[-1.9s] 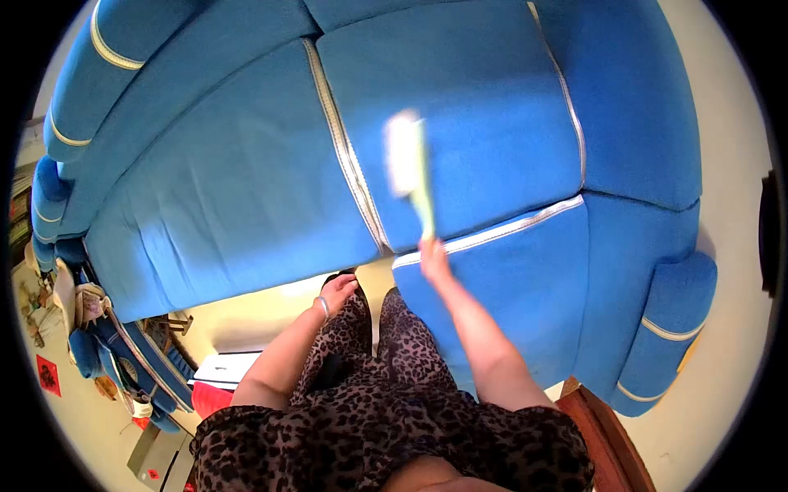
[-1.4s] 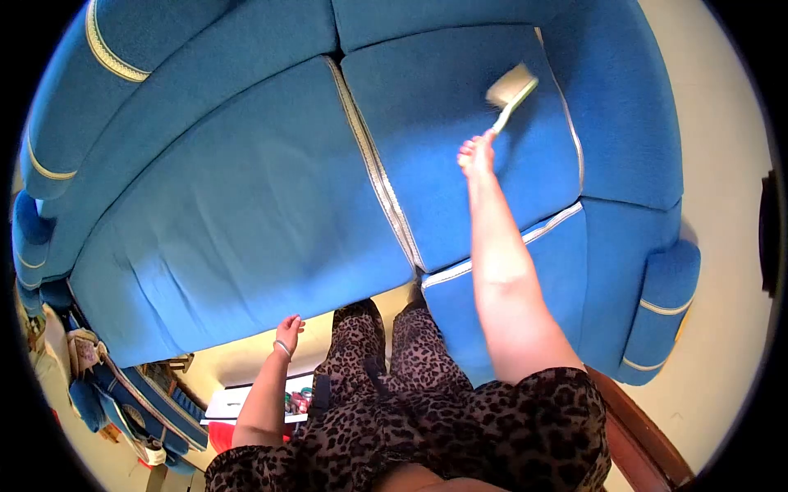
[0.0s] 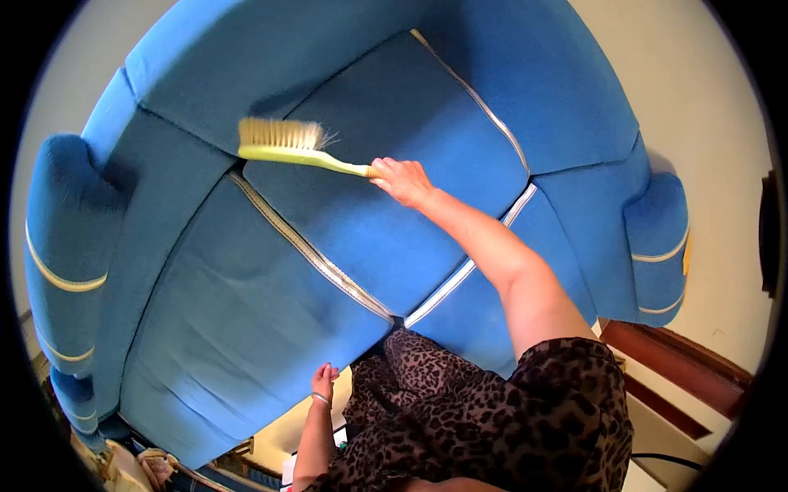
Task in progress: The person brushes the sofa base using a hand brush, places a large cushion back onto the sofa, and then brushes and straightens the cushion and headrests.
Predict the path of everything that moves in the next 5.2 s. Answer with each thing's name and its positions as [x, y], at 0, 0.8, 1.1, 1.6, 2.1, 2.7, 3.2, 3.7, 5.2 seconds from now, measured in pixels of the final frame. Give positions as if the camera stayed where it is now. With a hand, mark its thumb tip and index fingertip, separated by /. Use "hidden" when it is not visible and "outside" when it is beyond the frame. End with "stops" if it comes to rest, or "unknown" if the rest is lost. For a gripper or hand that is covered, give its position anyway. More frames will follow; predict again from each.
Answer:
yellow-green hand brush: [309, 155] [507, 220] [445, 297] [444, 319] [412, 345] [383, 262] [300, 295] [289, 366] hidden
left hand: [327, 365]/[329, 363] [346, 363]/[345, 359] [342, 359]/[341, 354] [330, 368]/[330, 363] [332, 385]/[330, 376] [333, 392]/[333, 384] [332, 396]/[334, 389] [316, 424]/[315, 414] [252, 467]/[255, 462]
right hand: [373, 181]/[380, 171] [507, 262]/[495, 277] [483, 333]/[485, 340] [472, 355]/[472, 370] [449, 375]/[454, 388] [413, 300]/[415, 315] [352, 315]/[366, 314] [344, 382]/[363, 371] unknown

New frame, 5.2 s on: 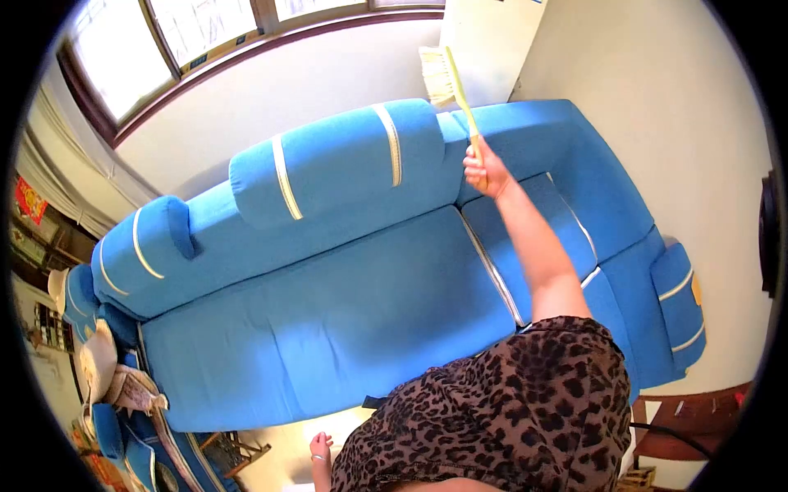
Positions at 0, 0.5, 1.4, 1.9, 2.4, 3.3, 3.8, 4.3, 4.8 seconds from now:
yellow-green hand brush: [459, 98] [436, 115] [455, 126] [527, 111] [508, 104] [461, 120] [372, 210] [396, 228] [404, 217]
left hand: [321, 431]/[324, 432] [351, 402]/[347, 399] [418, 369]/[405, 355] [389, 401]/[376, 394] [398, 398]/[386, 394] [409, 389]/[397, 384] [329, 213]/[315, 204] [336, 204]/[354, 181] [362, 201]/[363, 193]
right hand: [481, 138]/[473, 154] [455, 163]/[452, 173] [478, 152]/[481, 155] [519, 130]/[519, 141] [507, 123]/[510, 136] [458, 135]/[448, 144] [436, 240]/[447, 262] [466, 264]/[455, 283] [475, 247]/[462, 252]

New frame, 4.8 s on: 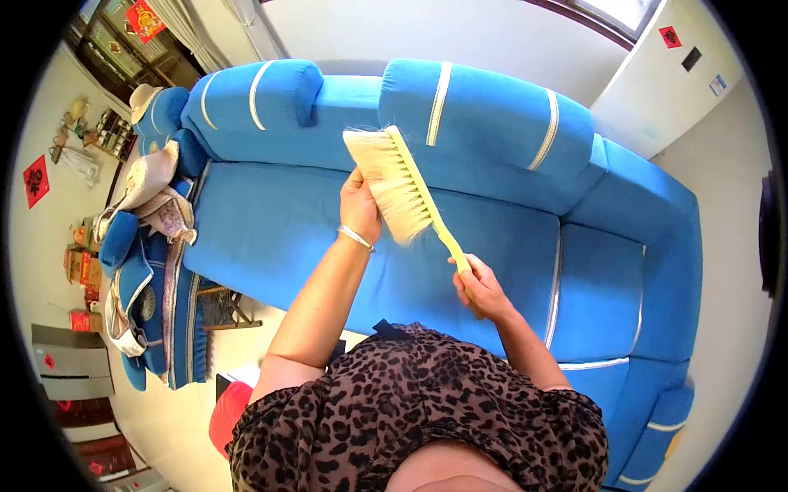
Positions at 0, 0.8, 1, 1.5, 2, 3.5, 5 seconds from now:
yellow-green hand brush: [417, 200] [487, 203] [512, 164] [316, 162] [368, 121] [480, 50] [484, 50]
left hand: [378, 168]/[385, 161] [440, 214]/[437, 183] [416, 213]/[408, 185] [325, 220]/[335, 213] [300, 230]/[310, 228] [462, 84]/[456, 66] [457, 86]/[456, 67]
right hand: [461, 268]/[450, 264] [485, 271]/[478, 273] [515, 210]/[504, 218] [341, 181]/[350, 191] [385, 143]/[390, 158] [482, 77]/[486, 75] [572, 122]/[583, 112]

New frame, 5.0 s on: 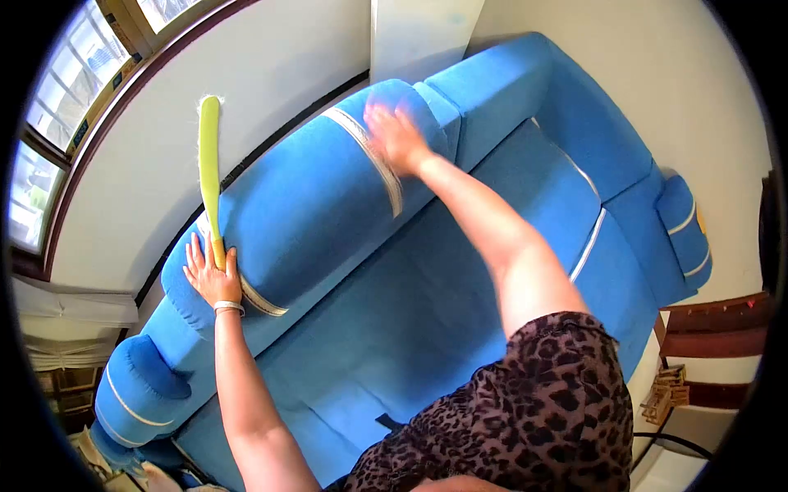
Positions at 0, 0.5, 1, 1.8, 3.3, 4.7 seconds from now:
yellow-green hand brush: [209, 172] [209, 178] [205, 184] [296, 79] [277, 101] [277, 100]
left hand: [230, 253]/[207, 234] [230, 251]/[206, 233] [230, 253]/[205, 236] [224, 254]/[201, 239] [126, 265]/[106, 263] [145, 222]/[131, 222]
right hand: [383, 138]/[383, 110] [408, 56]/[430, 45] [228, 199]/[246, 182] [302, 141]/[318, 137] [300, 142]/[317, 140] [302, 145]/[319, 144]

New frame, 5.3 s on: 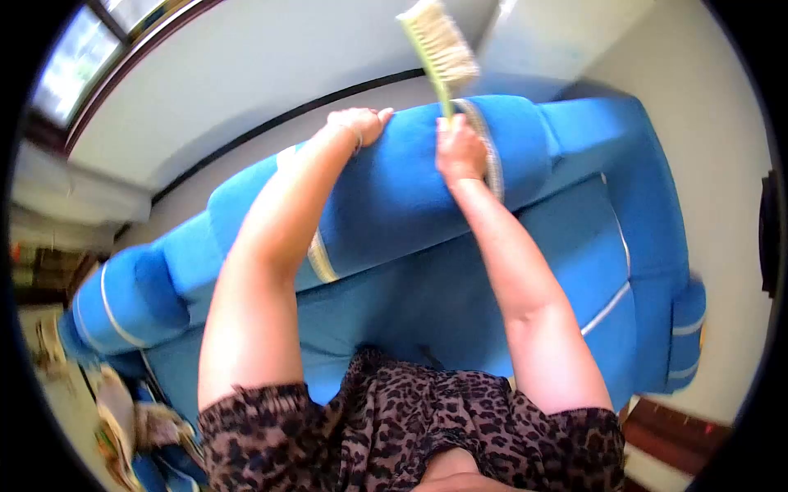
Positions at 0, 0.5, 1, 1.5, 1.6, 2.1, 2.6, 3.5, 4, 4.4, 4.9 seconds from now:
yellow-green hand brush: [440, 71] [461, 71] [451, 73] [451, 70] [451, 72] [452, 70] [451, 71] [455, 72] [414, 91] [274, 185] [295, 192]
left hand: [388, 119]/[376, 122] [179, 204]/[159, 194] [205, 234]/[188, 215] [188, 230]/[174, 223] [204, 235]/[196, 227] [158, 221]/[136, 229] [176, 204]/[181, 199] [150, 212]/[159, 167] [331, 203]/[310, 171] [319, 202]/[312, 172] [317, 205]/[314, 172]
right hand: [442, 121]/[456, 129] [461, 123]/[478, 131] [452, 129]/[471, 134] [454, 128]/[473, 135] [454, 129]/[473, 135] [455, 128]/[474, 134] [452, 128]/[472, 133] [456, 127]/[476, 134] [416, 148]/[433, 153] [321, 217]/[326, 209] [510, 148]/[536, 119]

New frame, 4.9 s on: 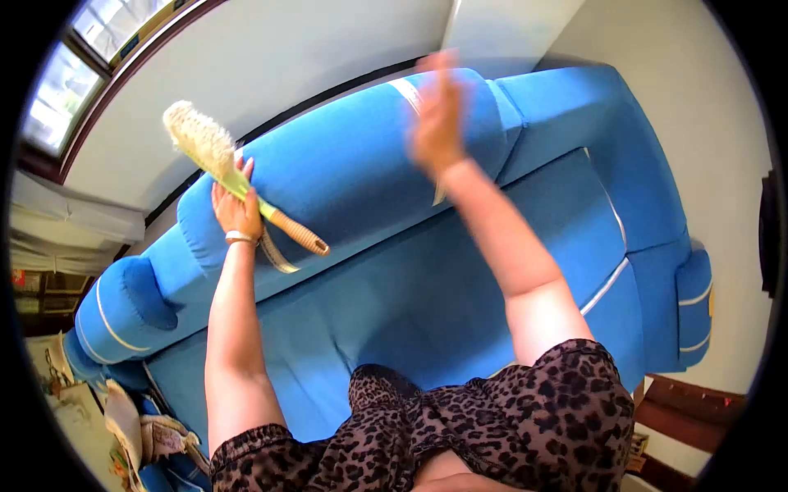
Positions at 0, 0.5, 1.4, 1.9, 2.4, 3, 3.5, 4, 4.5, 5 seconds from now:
yellow-green hand brush: [234, 178] [235, 181] [237, 184] [239, 182] [240, 191] [247, 350] [280, 368] [290, 362] [308, 376] [374, 325]
left hand: [252, 187]/[249, 160] [253, 184]/[249, 158] [254, 188]/[250, 161] [256, 186]/[254, 158] [251, 193]/[250, 172] [277, 348]/[287, 344] [302, 376]/[313, 375] [314, 376]/[321, 376] [323, 382]/[323, 384] [387, 363]/[381, 354]
right hand: [405, 102]/[425, 69] [323, 152]/[310, 128] [427, 180]/[449, 150] [460, 169]/[484, 144] [359, 218]/[358, 177] [261, 313]/[236, 305] [211, 269]/[186, 248] [211, 290]/[191, 278] [331, 331]/[339, 324] [399, 356]/[404, 363]

